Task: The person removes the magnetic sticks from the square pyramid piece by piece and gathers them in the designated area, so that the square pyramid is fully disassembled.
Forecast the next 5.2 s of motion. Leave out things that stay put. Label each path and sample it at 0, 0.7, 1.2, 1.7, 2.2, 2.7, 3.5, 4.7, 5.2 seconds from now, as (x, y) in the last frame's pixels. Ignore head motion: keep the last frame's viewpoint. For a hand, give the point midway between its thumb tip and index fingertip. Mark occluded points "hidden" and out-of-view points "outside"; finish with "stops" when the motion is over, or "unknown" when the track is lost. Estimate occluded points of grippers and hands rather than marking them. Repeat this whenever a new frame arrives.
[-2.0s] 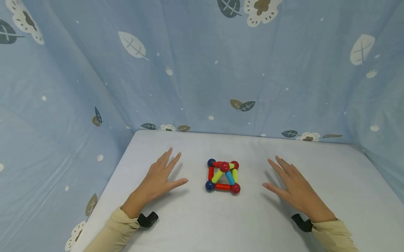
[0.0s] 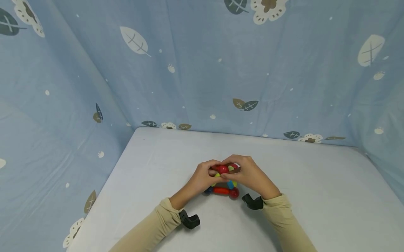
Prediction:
red magnetic ball: (223, 169) (223, 170) (224, 169) (225, 165) (250, 152) (259, 156) stops
left hand: (227, 173) (225, 173) (225, 174) (226, 174) (225, 172) (225, 172) (225, 172) (226, 172) (214, 183)
right hand: (219, 173) (219, 173) (219, 172) (223, 166) (249, 153) (258, 155) (257, 157) (228, 180) (228, 180)

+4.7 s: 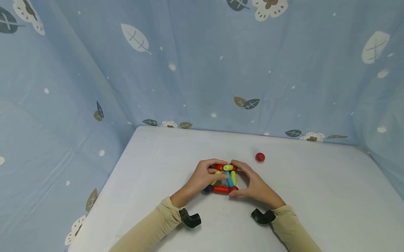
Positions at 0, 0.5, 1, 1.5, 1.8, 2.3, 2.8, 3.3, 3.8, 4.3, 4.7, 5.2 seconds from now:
yellow-green magnetic stick: (216, 178) (216, 178) (216, 179) (215, 177) (214, 175) (211, 170) (183, 164) (178, 164) stops
left hand: (227, 171) (215, 182) (214, 184) (214, 182) (212, 181) (207, 174) (180, 166) (173, 166) (173, 166) (174, 166) (176, 159) (207, 166)

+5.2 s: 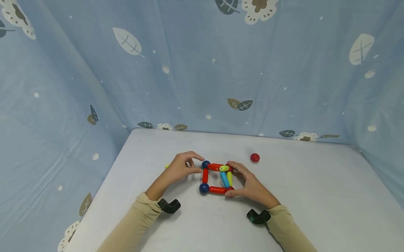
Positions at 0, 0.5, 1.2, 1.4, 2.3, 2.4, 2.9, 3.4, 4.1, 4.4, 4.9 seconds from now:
red magnetic stick: (213, 167) (213, 166) (213, 166) (213, 166) (213, 166) (213, 166) (210, 167) (192, 168) (165, 172) (161, 174) (162, 174)
left hand: (202, 167) (211, 169) (211, 169) (211, 170) (210, 170) (210, 170) (207, 170) (188, 170) (160, 174) (157, 176) (156, 177)

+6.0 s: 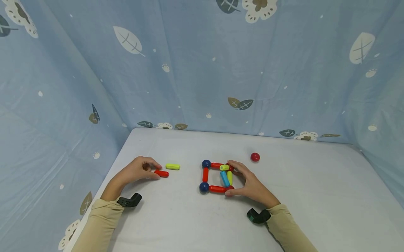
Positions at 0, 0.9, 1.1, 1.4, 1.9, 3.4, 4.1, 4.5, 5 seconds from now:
light blue magnetic stick: (225, 179) (225, 179) (225, 179) (225, 179) (223, 181) (220, 178) (217, 176) (200, 177) (174, 180)
left hand: (157, 175) (203, 176) (211, 178) (220, 180) (221, 182) (220, 181) (216, 180) (199, 180) (171, 185)

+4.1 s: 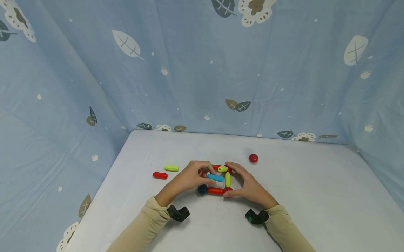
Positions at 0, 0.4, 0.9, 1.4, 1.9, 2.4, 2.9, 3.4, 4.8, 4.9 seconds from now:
light blue magnetic stick: (215, 177) (199, 178) (173, 182) (165, 185) (164, 185) (165, 185) hidden hidden (164, 184) (164, 184)
left hand: (214, 182) (197, 182) (170, 186) (163, 188) (161, 190) (165, 187) (187, 179) (206, 168) (223, 171) (223, 171)

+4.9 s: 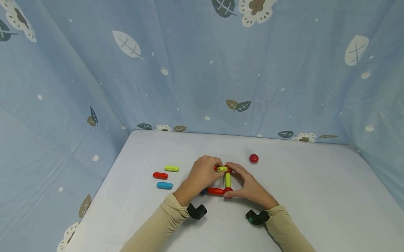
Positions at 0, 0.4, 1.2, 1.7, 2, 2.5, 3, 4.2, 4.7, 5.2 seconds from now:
yellow-green magnetic stick: (222, 169) (225, 168) (229, 166) (212, 164) (192, 160) (169, 159) (163, 161) stops
left hand: (224, 172) (226, 171) (226, 170) (209, 165) (187, 162) (163, 161) (158, 163) (158, 162) (183, 166) (210, 174)

